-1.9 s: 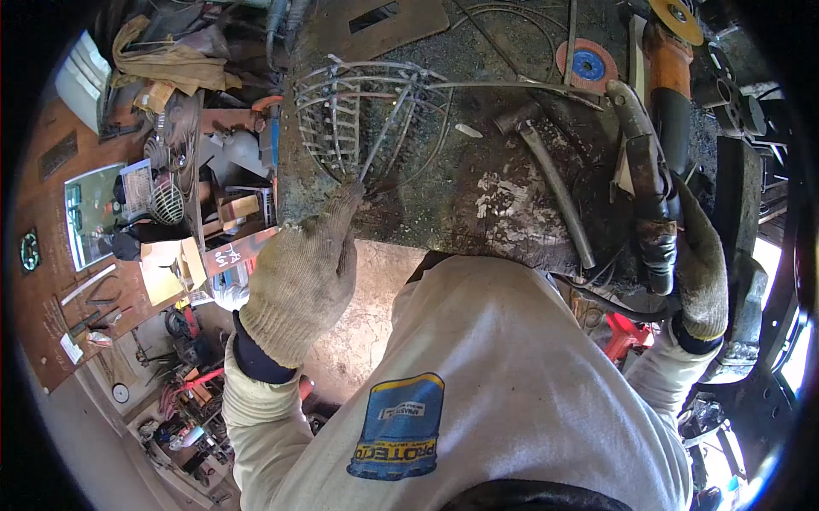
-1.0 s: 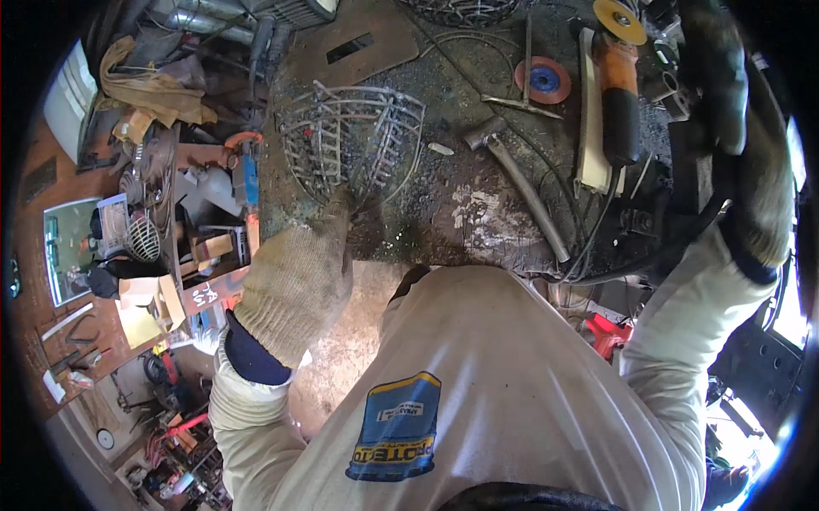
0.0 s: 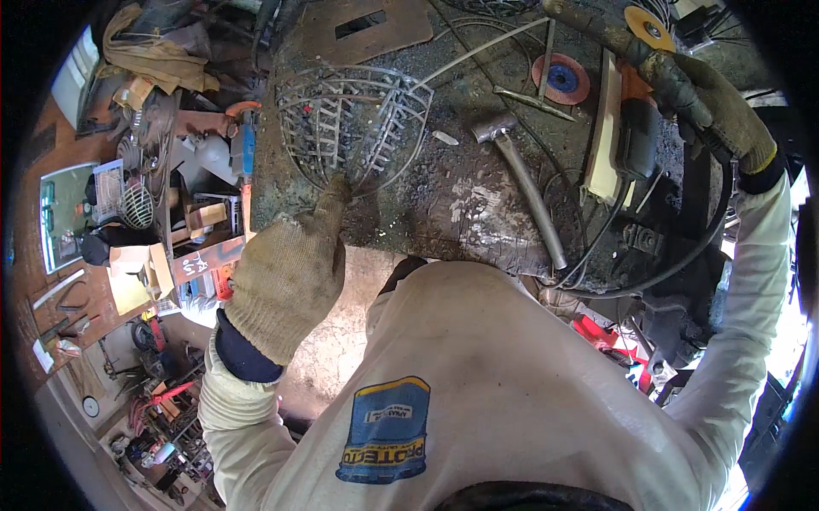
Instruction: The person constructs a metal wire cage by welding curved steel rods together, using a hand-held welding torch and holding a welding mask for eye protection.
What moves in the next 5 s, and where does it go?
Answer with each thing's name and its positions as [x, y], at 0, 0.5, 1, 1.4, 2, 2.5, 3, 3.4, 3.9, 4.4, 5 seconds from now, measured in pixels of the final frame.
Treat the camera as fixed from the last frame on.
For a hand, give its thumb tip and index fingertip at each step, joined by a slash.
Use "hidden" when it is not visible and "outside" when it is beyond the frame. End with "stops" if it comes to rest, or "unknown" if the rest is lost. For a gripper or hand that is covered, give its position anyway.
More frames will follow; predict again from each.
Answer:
welding electrode holder with electrode: [646, 61] [631, 68] [624, 65] [621, 65] [626, 67] [632, 69] [624, 71] [624, 73] hidden hidden [618, 73]
left hand: [322, 237]/[346, 185] [322, 239]/[341, 185] [331, 240]/[340, 180] [329, 234]/[336, 198] [324, 251]/[334, 218] [334, 246]/[334, 219] [331, 246]/[350, 186] [340, 242]/[357, 200] [325, 252]/[330, 225] [306, 243]/[304, 215] [332, 237]/[341, 195]
right hand: [669, 90]/[656, 65] [656, 88]/[637, 66] [650, 88]/[632, 68] [658, 95]/[642, 83] [650, 86]/[648, 82] [672, 112]/[645, 76] [652, 90]/[635, 66] [647, 102]/[636, 88] [670, 106]/[663, 105] [656, 97]/[630, 78] [646, 92]/[622, 82]

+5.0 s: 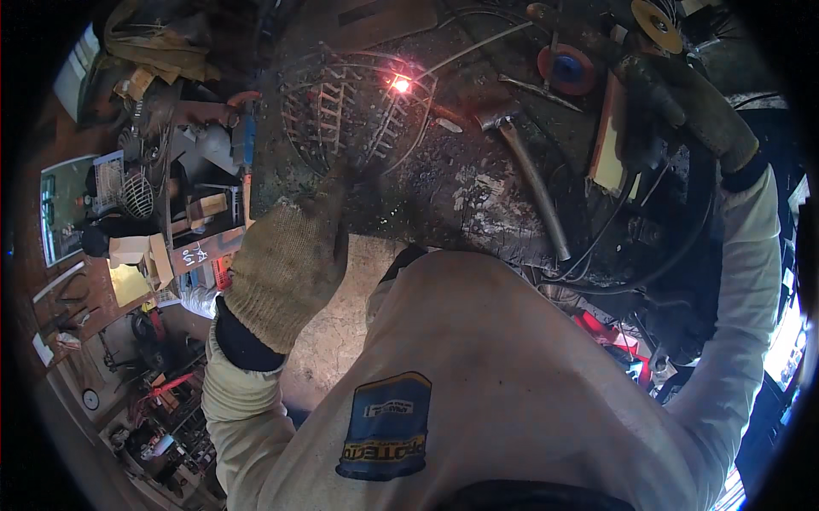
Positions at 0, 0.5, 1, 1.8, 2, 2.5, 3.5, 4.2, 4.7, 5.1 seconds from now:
welding electrode holder with electrode: [622, 61] [621, 64] [640, 73] [670, 89] [671, 92] [687, 92] [688, 99] [690, 101] [693, 90] [723, 119]
thin steel rod: [371, 128] hidden hidden [371, 129] [372, 128] [375, 144] [390, 131] [414, 130] [410, 170] [407, 206]
left hand: [331, 222]/[340, 179] [319, 228]/[334, 197] [317, 226]/[323, 193] [330, 210]/[343, 158] [334, 214]/[343, 159] [310, 262]/[313, 239] [394, 213]/[394, 182] [405, 226]/[388, 172] [356, 269]/[359, 248] [335, 285]/[357, 271]
right hand: [650, 80]/[626, 71] [646, 91]/[641, 91] [707, 120]/[682, 98] [699, 122]/[675, 100] [690, 131]/[676, 100] [703, 128]/[685, 96] [705, 121]/[694, 87] [709, 118]/[700, 81] [711, 128]/[697, 86] [748, 198]/[730, 133]

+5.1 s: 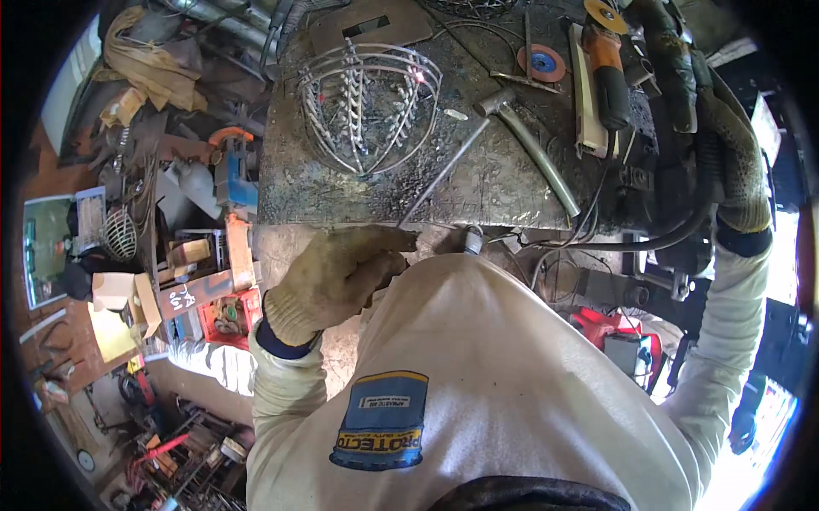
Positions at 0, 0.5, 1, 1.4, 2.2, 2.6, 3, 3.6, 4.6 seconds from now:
welding electrode holder with electrode: [668, 57] [322, 122] [207, 195] [213, 253] [200, 193] [196, 182] [210, 164] [242, 132] [220, 151]
thin steel rod: [445, 170] [380, 150] [326, 137] [284, 191] [496, 192] [458, 210] [404, 111] [294, 227] [341, 120]
left hand: [378, 260]/[398, 245] [353, 301]/[354, 260] [325, 294]/[312, 238] [306, 309]/[312, 276] [256, 254]/[265, 232] [232, 211]/[244, 208] [246, 221]/[247, 198] [248, 196]/[262, 178] [209, 206]/[229, 181]
right hand: [700, 99]/[676, 68] [297, 215]/[323, 159] [227, 262]/[243, 213] [291, 267]/[315, 235] [467, 236]/[461, 218] [420, 269]/[434, 252] [413, 232]/[414, 204] [301, 249]/[308, 241] [316, 231]/[336, 210]

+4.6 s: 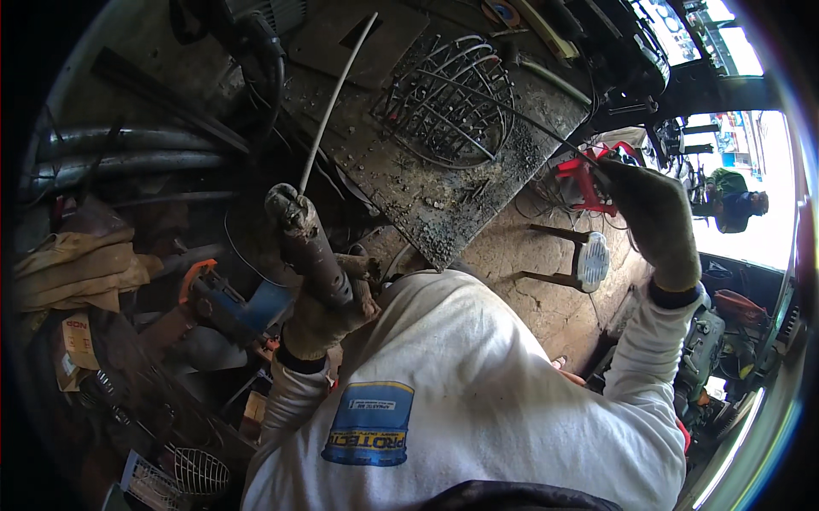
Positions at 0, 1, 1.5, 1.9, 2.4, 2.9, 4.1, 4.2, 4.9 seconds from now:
welding electrode holder with electrode: [311, 253] [309, 278] [360, 294] [360, 346] [351, 313] [254, 229] [250, 177] [251, 177] [256, 179]
thin steel rod: [518, 112] [503, 124] [527, 140] [537, 146] [530, 138] [502, 123] [503, 129] stops
left hand: [371, 314]/[362, 269] [361, 328]/[355, 287] [413, 339]/[397, 304] [434, 355]/[412, 337] [423, 349]/[380, 317] [285, 290]/[286, 258] [243, 230]/[253, 227] [244, 229]/[255, 227] [249, 236]/[258, 224]
right hand: [614, 186]/[603, 169] [585, 187]/[575, 168] [580, 180]/[568, 159] [578, 182]/[565, 160] [578, 185]/[566, 164] [587, 188]/[578, 174] [572, 195]/[577, 188] stops

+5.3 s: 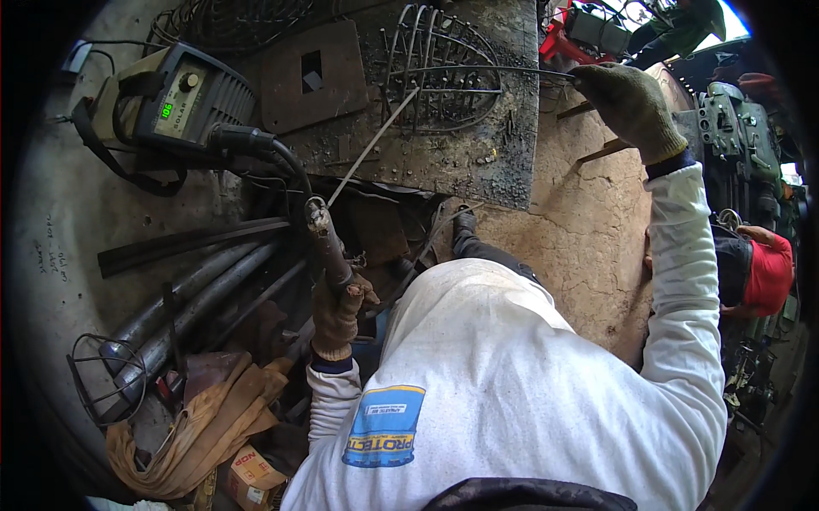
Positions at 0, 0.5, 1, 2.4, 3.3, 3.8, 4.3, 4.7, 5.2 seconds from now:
welding electrode holder with electrode: [329, 247] [323, 250] [328, 240] [326, 236] [332, 234] [334, 228] [336, 226] [333, 229] [330, 232]
thin steel rod: [499, 68] [495, 67] [493, 65] [492, 64] [495, 63] [530, 66] [497, 64] stops
left hand: [357, 291]/[360, 277] [352, 290]/[358, 280] [356, 283]/[357, 274] [353, 280]/[353, 259] [357, 275]/[363, 273] [361, 273]/[360, 258] [366, 277]/[362, 267] [361, 275]/[358, 254] [359, 272]/[357, 258]

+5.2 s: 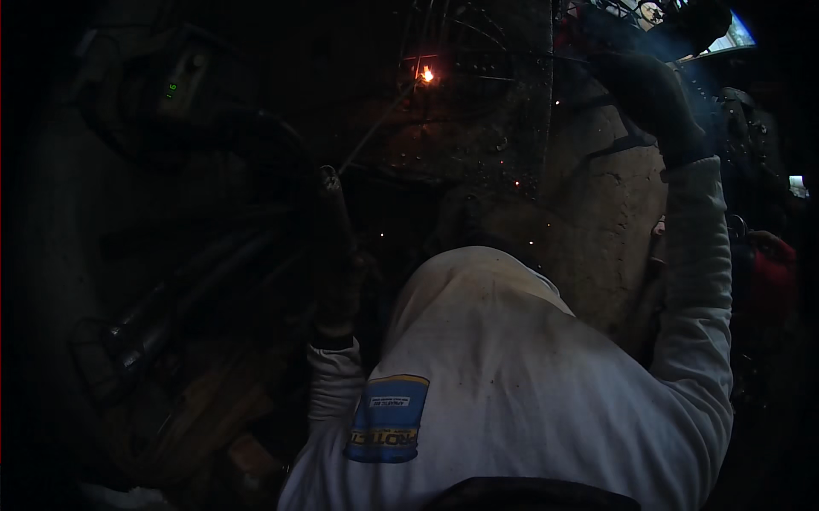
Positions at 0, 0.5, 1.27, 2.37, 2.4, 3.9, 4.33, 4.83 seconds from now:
welding electrode holder with electrode: [337, 215] [341, 210] [339, 211] [338, 223] [340, 222] [327, 226] [331, 232] [327, 240]
thin steel rod: [509, 51] [512, 51] hidden [508, 48] [509, 48] [512, 51] [506, 48] [534, 48]
left hand: [366, 257]/[363, 243] [365, 257]/[365, 251] [361, 256]/[357, 231] [370, 269]/[367, 258] [372, 268]/[368, 256] [367, 267]/[368, 250] [369, 274]/[367, 261] [368, 279]/[363, 264]
right hand: [604, 71]/[591, 61] [603, 73]/[595, 61] [598, 71]/[595, 57] [600, 67]/[593, 58] [601, 68]/[593, 58] [603, 76]/[592, 66] [599, 69]/[595, 58] [632, 88]/[627, 77]

